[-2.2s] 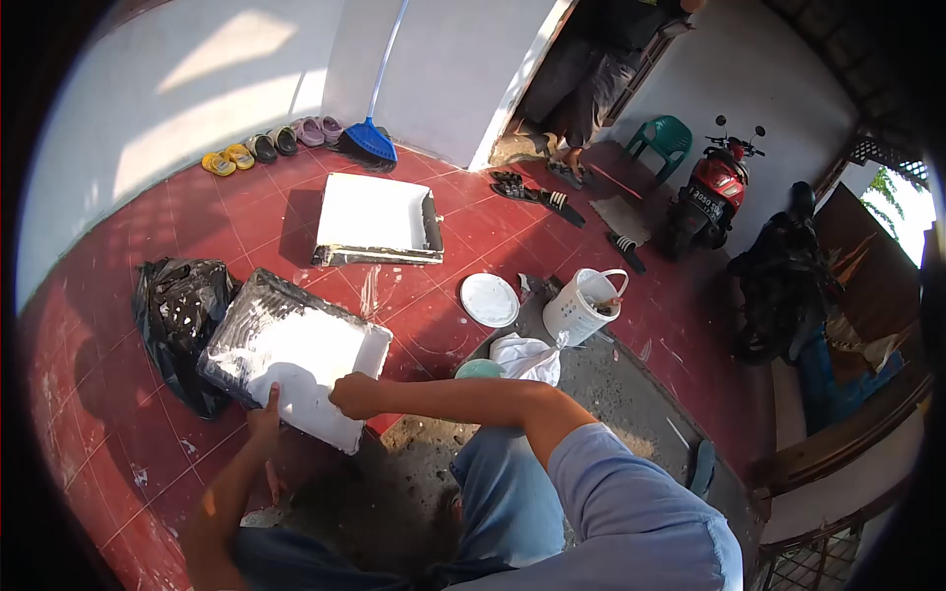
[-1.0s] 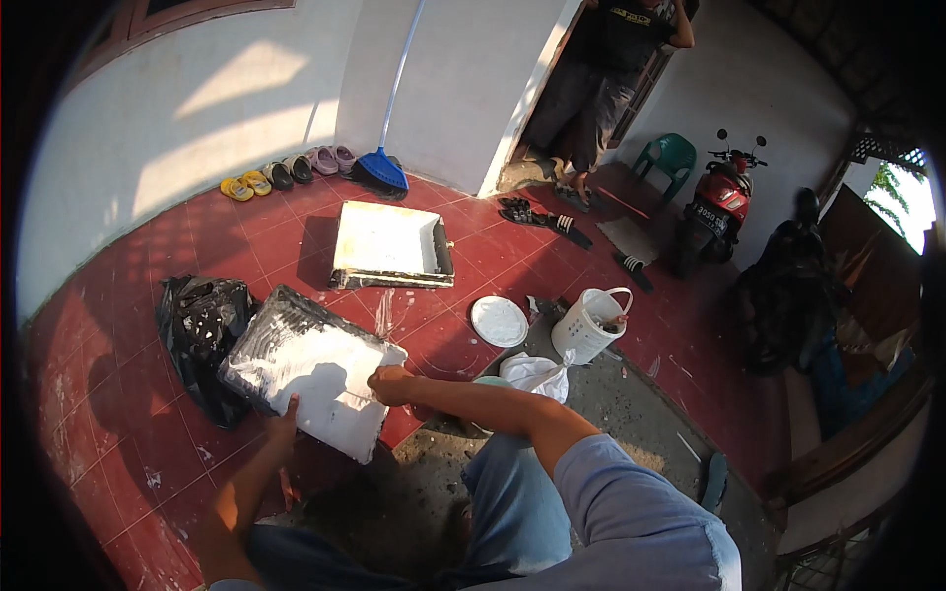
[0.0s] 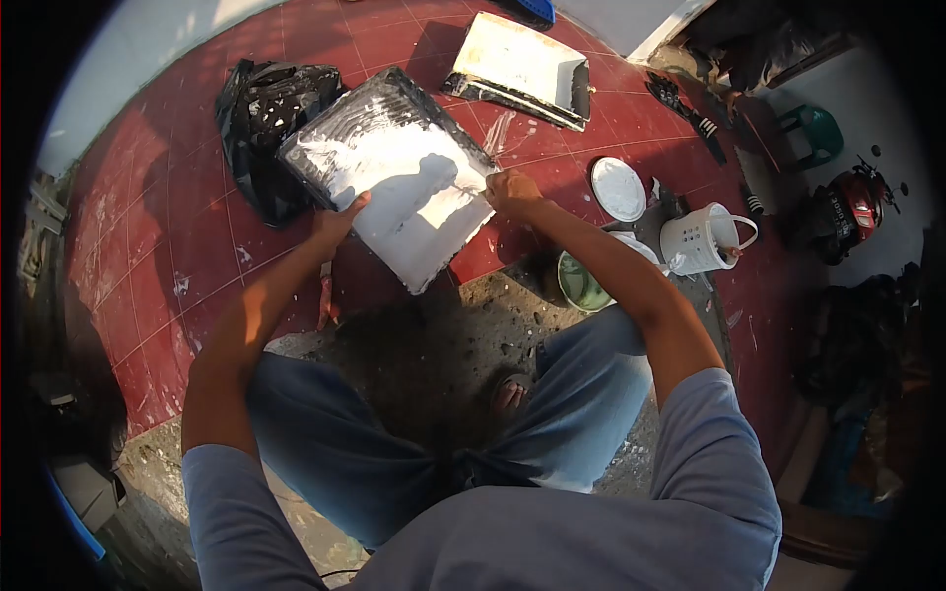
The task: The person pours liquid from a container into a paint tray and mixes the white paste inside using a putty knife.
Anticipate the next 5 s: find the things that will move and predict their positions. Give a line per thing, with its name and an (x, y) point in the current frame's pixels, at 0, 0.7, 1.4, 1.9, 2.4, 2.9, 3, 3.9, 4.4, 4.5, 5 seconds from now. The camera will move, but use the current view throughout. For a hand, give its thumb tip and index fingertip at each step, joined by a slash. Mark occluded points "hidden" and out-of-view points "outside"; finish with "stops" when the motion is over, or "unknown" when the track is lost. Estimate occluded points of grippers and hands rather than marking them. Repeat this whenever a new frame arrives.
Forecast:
paste-covered putty knife: (466, 192) (455, 197) (450, 197) (413, 232) (422, 248) (424, 238) (416, 248) (407, 249) (449, 211) (449, 217) (462, 196)
right hand: (485, 191)/(492, 188) (479, 195)/(485, 189) (465, 190)/(472, 186) (432, 231)/(434, 232) (442, 242)/(444, 238) (437, 236)/(446, 233) (433, 238)/(436, 236) (424, 249)/(428, 246) (463, 209)/(469, 203) (462, 213)/(467, 206) (472, 191)/(484, 187)

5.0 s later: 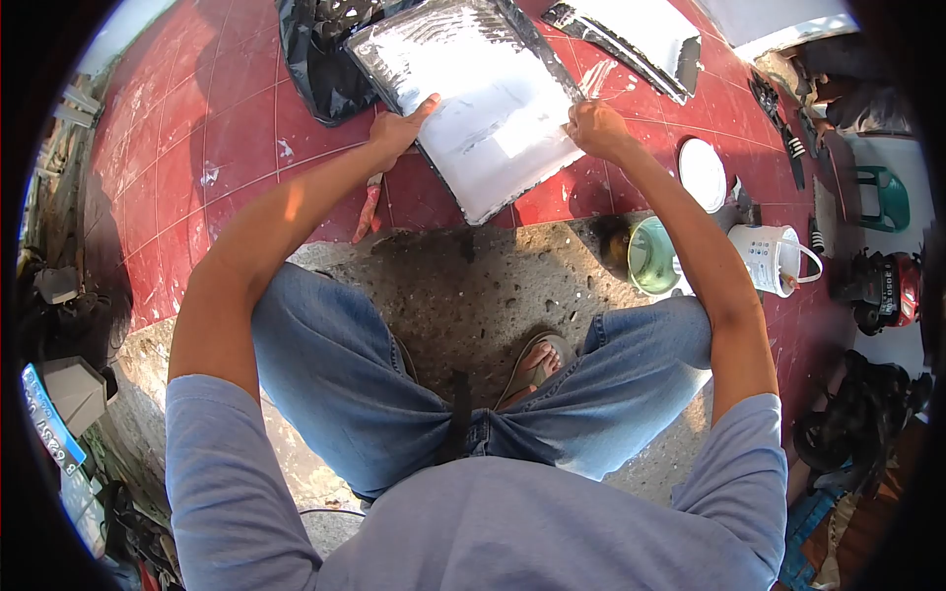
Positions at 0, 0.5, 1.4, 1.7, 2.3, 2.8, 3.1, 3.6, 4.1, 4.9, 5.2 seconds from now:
paste-covered putty knife: (550, 131) (547, 120) (563, 115) (563, 119) (545, 132) (512, 145) (502, 148) (477, 176) (478, 180) (492, 165) (495, 173)
right hand: (564, 129)/(576, 129) (571, 119)/(581, 120) (577, 112)/(590, 113) (575, 119)/(588, 118) (558, 126)/(573, 124) (534, 138)/(543, 138) (521, 147)/(529, 142) (499, 172)/(505, 164) (494, 174)/(502, 170) (500, 157)/(516, 157) (514, 169)/(519, 166)

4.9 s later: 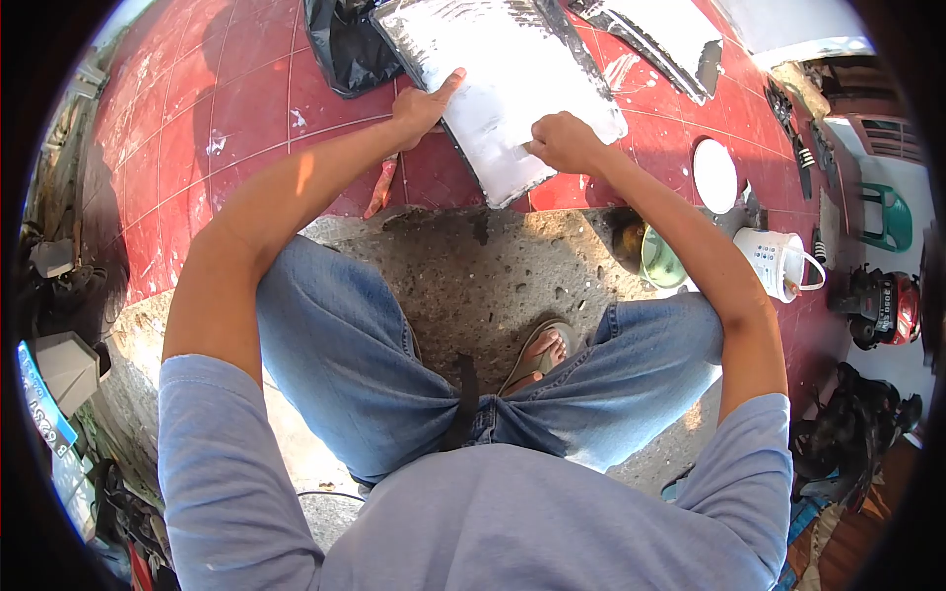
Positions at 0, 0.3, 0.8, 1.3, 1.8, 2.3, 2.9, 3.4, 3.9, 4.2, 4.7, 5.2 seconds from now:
paste-covered putty knife: (516, 148) (519, 156) (505, 148) (516, 151) (549, 139) (585, 119) (588, 113) (591, 105) (578, 110) (570, 108) (555, 129) (552, 132)
right hand: (525, 140)/(541, 141) (539, 153)/(543, 151) (523, 150)/(531, 147) (527, 147)/(544, 145) (565, 139)/(576, 136) (596, 109)/(612, 114) (600, 110)/(612, 114) (609, 108)/(618, 111) (602, 110)/(611, 113) (596, 109)/(605, 112) (571, 125)/(584, 122) (566, 126)/(578, 124)

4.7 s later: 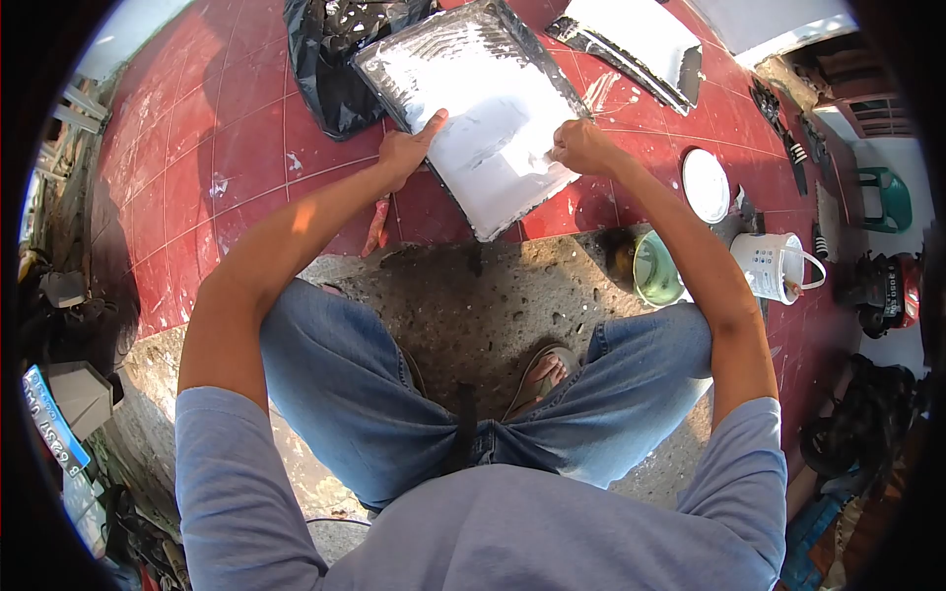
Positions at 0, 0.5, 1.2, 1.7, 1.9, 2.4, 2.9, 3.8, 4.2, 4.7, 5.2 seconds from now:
paste-covered putty knife: (537, 158) (534, 162) (497, 176) (490, 196) (499, 191) (482, 187) (474, 194) (508, 180) (510, 170) (494, 200) (531, 171)
left hand: (449, 113)/(424, 150) (449, 116)/(417, 152) (448, 117)/(410, 146) (447, 116)/(407, 144) (448, 114)/(406, 144) (449, 118)/(409, 149) (448, 119)/(412, 150) (453, 123)/(427, 154) stops
right hand: (551, 153)/(564, 148) (547, 155)/(559, 151) (519, 175)/(523, 168) (506, 194)/(513, 187) (510, 186)/(515, 180) (502, 185)/(512, 181) (491, 194)/(505, 191) (525, 177)/(532, 176) (528, 174)/(533, 176) (512, 201)/(518, 199) (548, 170)/(558, 167)

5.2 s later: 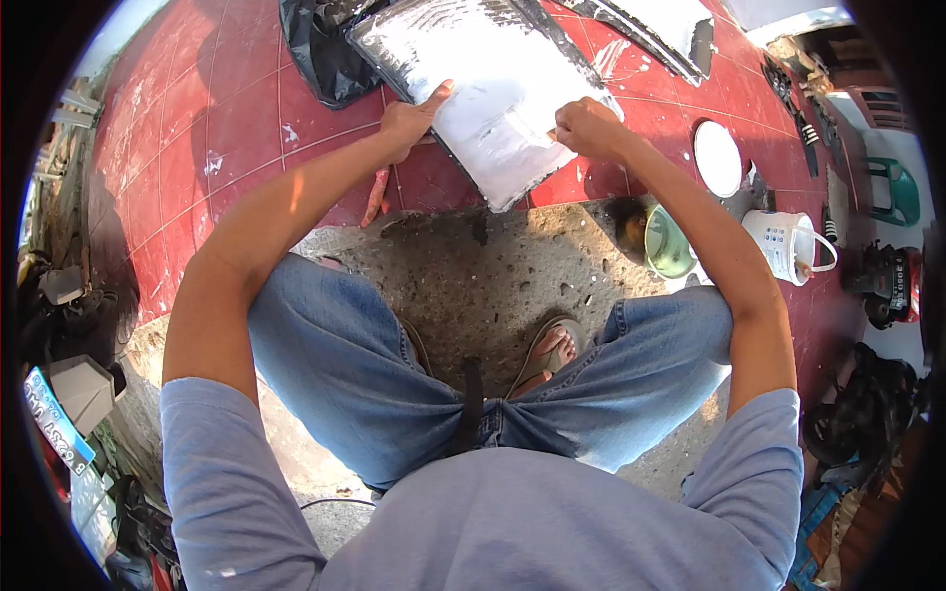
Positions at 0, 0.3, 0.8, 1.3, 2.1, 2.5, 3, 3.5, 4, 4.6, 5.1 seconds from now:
black paint tray with white paste: (485, 89) (485, 89) (484, 88) (481, 90) (481, 86) (505, 103) (516, 138) (510, 174) stops
paste-covered putty knife: (540, 136) (564, 117) (583, 102) (568, 104) (579, 95) (602, 124) (599, 176) (581, 219) (588, 218) (571, 214) (584, 216)
left hand: (453, 86)/(430, 116) (452, 86)/(435, 117) (457, 84)/(432, 117) (453, 84)/(430, 117) (432, 90)/(447, 96) (445, 98)/(460, 104) (455, 115)/(470, 122) (455, 160)/(445, 180) (466, 103)/(416, 111) (324, 153)/(316, 164) (337, 151)/(327, 162)
right hand: (557, 134)/(567, 132) (577, 117)/(587, 115) (598, 101)/(608, 102) (587, 100)/(596, 99) (599, 95)/(609, 92) (623, 121)/(630, 121) (619, 172)/(636, 172) (604, 222)/(609, 214) (614, 222)/(620, 220) (602, 220)/(608, 221) (604, 223)/(609, 228)

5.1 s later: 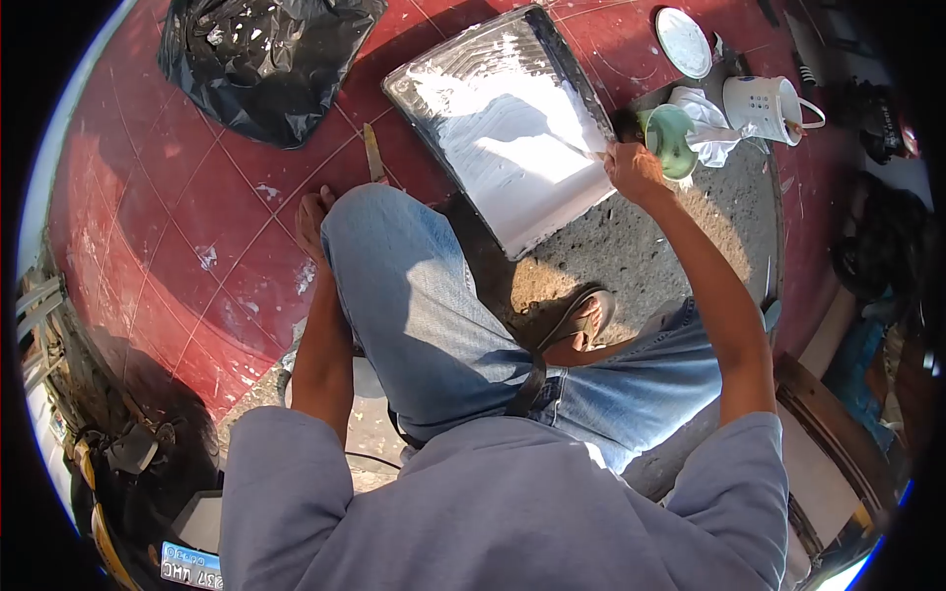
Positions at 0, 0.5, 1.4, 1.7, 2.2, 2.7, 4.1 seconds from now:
paste-covered putty knife: (587, 154) (584, 184) (582, 171) (581, 179) (597, 165) (580, 192) (603, 167)
right hand: (609, 157)/(614, 158) (603, 188)/(606, 185) (603, 166)/(608, 165) (603, 176)/(607, 172) (619, 161)/(621, 158) (605, 184)/(610, 180) (621, 164)/(626, 165)

